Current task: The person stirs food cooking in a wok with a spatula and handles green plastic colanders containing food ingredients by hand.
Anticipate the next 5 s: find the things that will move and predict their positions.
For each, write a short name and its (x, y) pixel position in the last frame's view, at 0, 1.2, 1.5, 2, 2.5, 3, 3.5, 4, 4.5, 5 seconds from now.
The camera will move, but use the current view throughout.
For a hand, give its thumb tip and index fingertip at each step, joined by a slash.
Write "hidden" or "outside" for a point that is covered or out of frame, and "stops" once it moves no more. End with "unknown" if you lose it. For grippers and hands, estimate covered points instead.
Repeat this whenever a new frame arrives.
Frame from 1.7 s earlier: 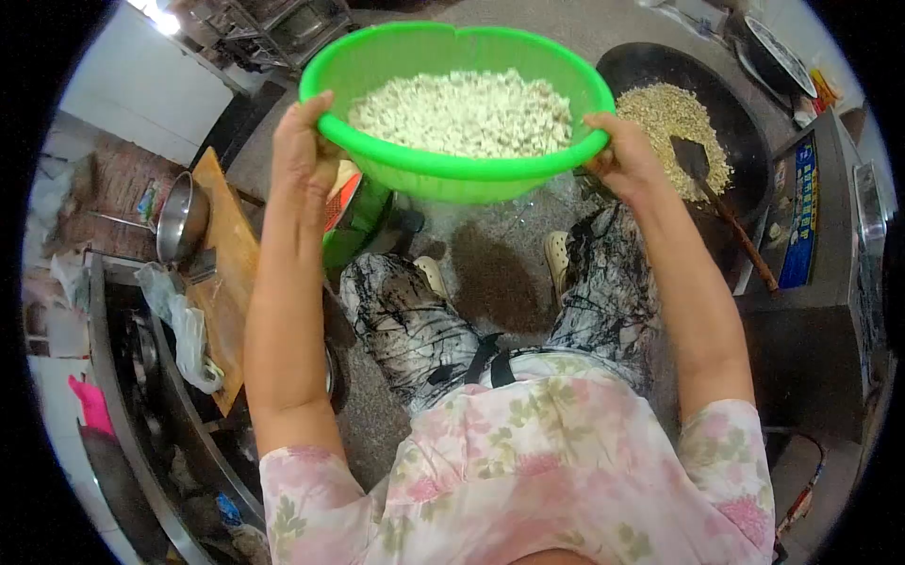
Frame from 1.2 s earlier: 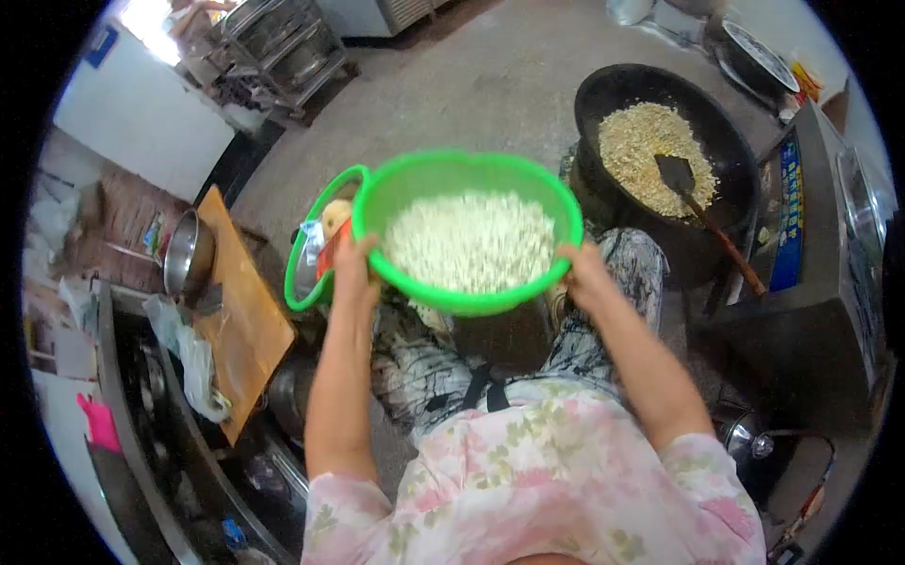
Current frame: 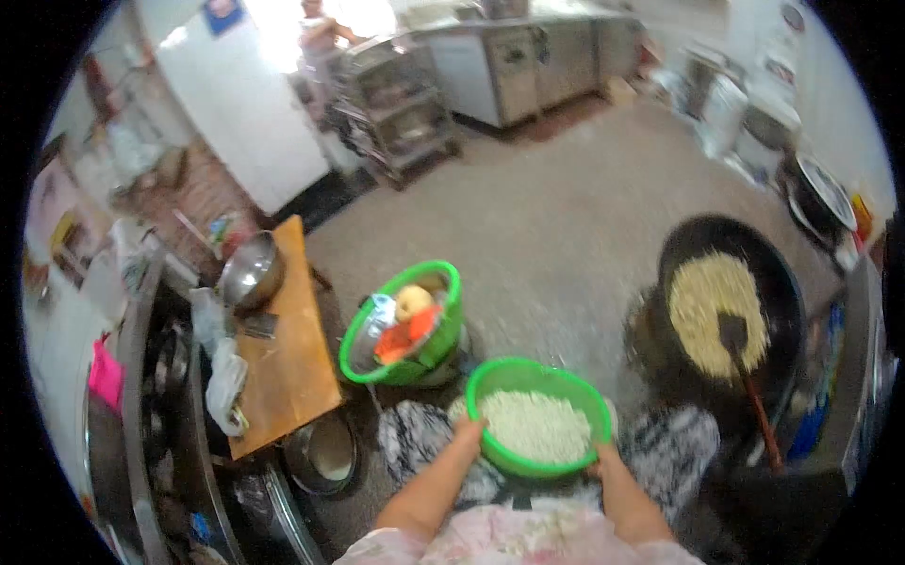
spatula with long wooden handle: (751, 390) (748, 375) (772, 383) (758, 334) (726, 358) (746, 390) (757, 384) (785, 373) (737, 334) (715, 343)
left hand: (488, 420)/(480, 411) (491, 423)/(487, 417) (491, 424)/(486, 416) (490, 427)/(484, 419) (491, 427)/(485, 419) (494, 427)/(488, 420) (494, 428)/(489, 419) (495, 427)/(489, 421) (494, 428)/(487, 423) (500, 429)/(494, 427)
right hand: (591, 435)/(588, 430) (764, 443)/(774, 432) (816, 408)/(819, 404) (780, 344)/(781, 342) (721, 398)/(720, 405) (702, 480)/(714, 476) (742, 446)/(746, 443) (854, 361)/(851, 365) (757, 372)/(757, 369) (709, 387)/(711, 391)

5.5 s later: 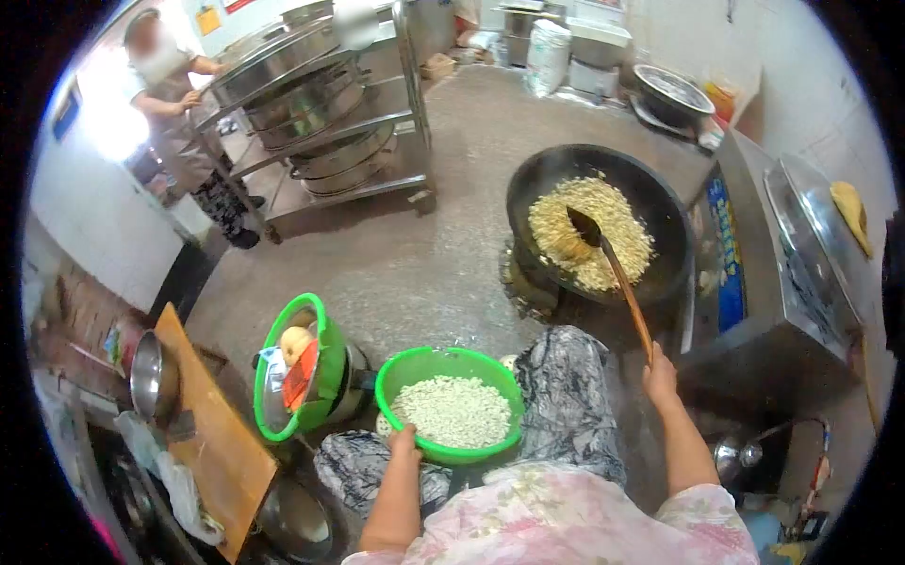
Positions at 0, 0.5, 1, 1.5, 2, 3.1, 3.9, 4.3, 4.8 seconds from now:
spatula with long wooden handle: (621, 280) (679, 281) (647, 252) (613, 278) (648, 297) (617, 223) (674, 301) (623, 293) (647, 289)
right hand: (645, 365)/(654, 347) (742, 276)/(742, 274) (672, 260)/(672, 259) (628, 337)/(630, 324) (636, 360)/(642, 349) (628, 255)/(627, 252) (698, 382)/(707, 355) (649, 373)/(648, 354) (673, 363)/(673, 347)

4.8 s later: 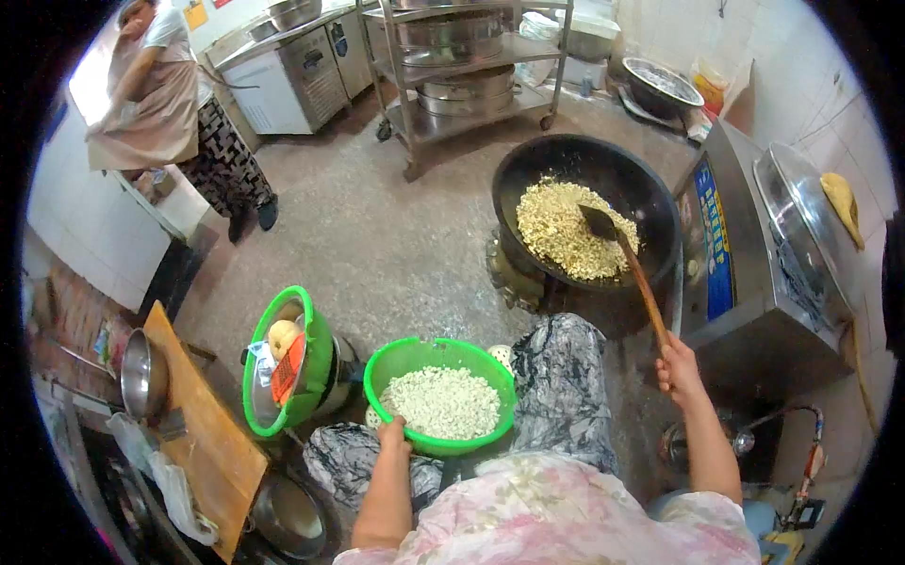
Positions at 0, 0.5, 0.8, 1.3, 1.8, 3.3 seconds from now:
green plastic colander of white food pieces: (440, 395) (437, 394) (438, 394) (437, 394) (439, 394) (449, 288)
spatula with long wooden handle: (638, 274) (606, 260) (621, 279) stops
left hand: (402, 417)/(396, 415) (408, 413)/(401, 414) (406, 415)/(400, 413) (407, 416)/(400, 414) (407, 418)/(402, 418) (412, 310)/(398, 289)
right hand: (666, 349)/(665, 332) (625, 313)/(623, 283) (348, 404)/(251, 337) (496, 387)/(497, 364) (498, 392)/(504, 387) (505, 344)/(502, 334)

